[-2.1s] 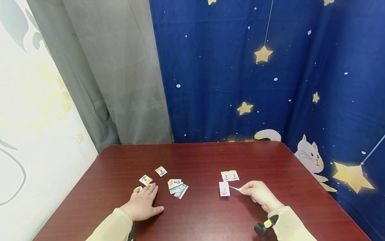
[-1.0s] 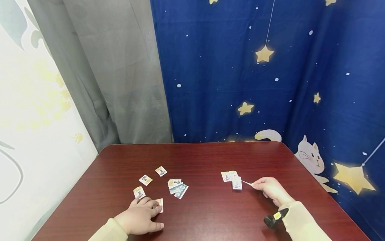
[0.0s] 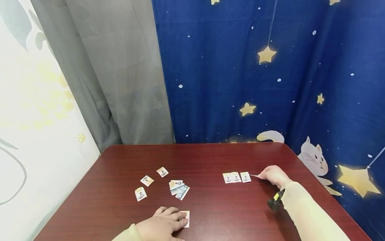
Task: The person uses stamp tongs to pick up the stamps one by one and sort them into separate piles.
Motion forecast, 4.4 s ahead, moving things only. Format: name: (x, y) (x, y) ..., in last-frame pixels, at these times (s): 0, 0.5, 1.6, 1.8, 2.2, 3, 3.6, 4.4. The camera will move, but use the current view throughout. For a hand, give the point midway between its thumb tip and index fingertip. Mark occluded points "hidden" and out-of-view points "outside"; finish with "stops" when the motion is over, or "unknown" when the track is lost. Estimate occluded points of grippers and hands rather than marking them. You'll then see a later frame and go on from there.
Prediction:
metal stamp tongs: (255, 175) (254, 176) (236, 177) (228, 184) (220, 196) (214, 201) (212, 202) (210, 204)
yellow and white portrait stamp: (185, 219) (188, 216) (191, 214) (191, 212) (192, 211) (197, 207) (198, 207) hidden
left hand: (184, 233) (186, 232) (189, 230) (189, 228) (189, 228) (193, 225) (193, 226) unknown
right hand: (257, 179) (256, 179) (237, 180) (230, 187) (222, 199) (215, 204) (214, 206) (212, 207)

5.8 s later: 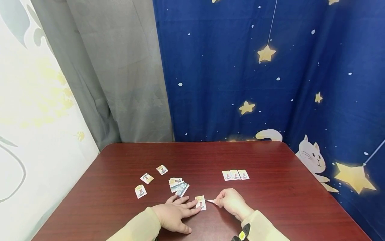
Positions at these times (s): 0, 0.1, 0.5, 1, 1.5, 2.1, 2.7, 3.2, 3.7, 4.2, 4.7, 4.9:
metal stamp tongs: (211, 201) (211, 201) (212, 200) (219, 196) (224, 195) (229, 193) (256, 179) (264, 173) (262, 172) (261, 169) (245, 166) (233, 172)
yellow and white portrait stamp: (200, 203) (201, 203) (201, 202) (208, 198) (213, 196) (218, 195) (246, 179) (254, 174) stops
yellow and white portrait stamp: (176, 181) (176, 181) (176, 181) (176, 181) (176, 181) (176, 181) (169, 184) stops
right hand: (213, 205) (212, 206) (213, 203) (220, 199) (225, 198) (230, 196) (257, 185) (266, 179) (265, 175) (264, 171) (247, 168) (233, 174)

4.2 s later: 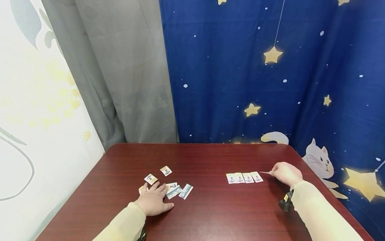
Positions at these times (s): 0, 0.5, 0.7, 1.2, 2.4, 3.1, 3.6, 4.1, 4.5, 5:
metal stamp tongs: (266, 173) (250, 169) (237, 175) (212, 187) (197, 189) (199, 192) (201, 198) stops
yellow and white portrait stamp: (172, 187) (173, 185) (173, 185) (180, 189) (180, 194) (186, 199) (190, 201) (191, 201) stops
blue landscape stamp: (186, 191) (186, 191) (186, 191) (189, 194) (189, 189) (190, 188) stops
blue landscape stamp: (174, 192) (175, 192) (175, 192) (180, 197) (181, 202) (187, 207) (189, 209) (188, 208) stops
blue landscape stamp: hidden hidden hidden hidden (179, 206) (186, 211) (188, 214) (188, 213) stops
left hand: (166, 198) (169, 197) (170, 198) (175, 200) (176, 208) (184, 215) (186, 219) (185, 218) (182, 217) (182, 216)
right hand: (269, 174) (252, 171) (237, 176) (214, 188) (198, 191) (200, 195) (203, 202) stops

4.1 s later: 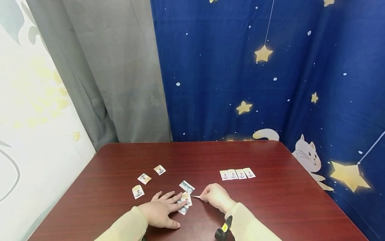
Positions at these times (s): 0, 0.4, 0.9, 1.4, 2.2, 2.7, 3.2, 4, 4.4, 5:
metal stamp tongs: (197, 197) (200, 197) (199, 196) (199, 196) (206, 197) (206, 198) (206, 199) (210, 197) (218, 196) (235, 189)
yellow and white portrait stamp: (186, 199) (188, 199) (188, 199) (188, 198) (196, 200) (196, 200) (196, 200) (200, 199) (208, 197) (225, 190)
blue landscape stamp: (183, 206) (183, 205) (182, 204) (182, 203) (180, 192) (178, 193) stops
blue landscape stamp: (183, 211) (182, 210) (181, 209) (181, 209) hidden hidden hidden (172, 201) stops
left hand: (180, 216) (177, 215) (177, 214) (176, 214) (182, 213) (189, 219) (189, 218) (192, 225) (184, 223) (154, 202)
right hand: (198, 200) (201, 201) (200, 200) (201, 200) (207, 201) (208, 202) (207, 202) (212, 201) (220, 200) (237, 193)

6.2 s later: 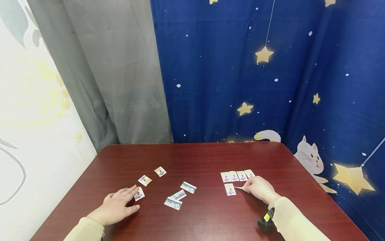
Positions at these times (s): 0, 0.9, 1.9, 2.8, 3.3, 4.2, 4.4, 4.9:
metal stamp tongs: (240, 188) (241, 186) (221, 194) (214, 200) (211, 202) (209, 202) stops
yellow and white portrait stamp: (139, 194) (139, 194) (157, 218) (192, 216) (195, 208) (197, 206) stops
left hand: (136, 198) (134, 200) (154, 231) (186, 233) (190, 225) (191, 222) unknown
right hand: (241, 191) (244, 190) (223, 198) (216, 204) (213, 206) (211, 206) stops

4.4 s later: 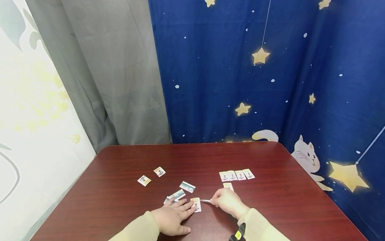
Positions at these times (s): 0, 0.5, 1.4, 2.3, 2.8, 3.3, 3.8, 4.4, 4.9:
metal stamp tongs: (207, 201) (207, 200) (206, 200) (207, 201) (208, 199) (214, 198) (231, 191) (250, 183) (249, 184)
yellow and white portrait stamp: (196, 204) (197, 204) (197, 204) (197, 203) (198, 203) (203, 201) (220, 194) (239, 186) (239, 187)
blue landscape stamp: (177, 195) (177, 195) (177, 195) (177, 195) (177, 195) (178, 195) (177, 191) (172, 183) (170, 181)
blue landscape stamp: (168, 202) (168, 202) (168, 202) (168, 202) (173, 203) (178, 205) (177, 200) (173, 191) (171, 188)
right hand: (209, 205) (208, 203) (207, 203) (208, 203) (209, 203) (214, 202) (231, 195) (251, 187) (251, 188)

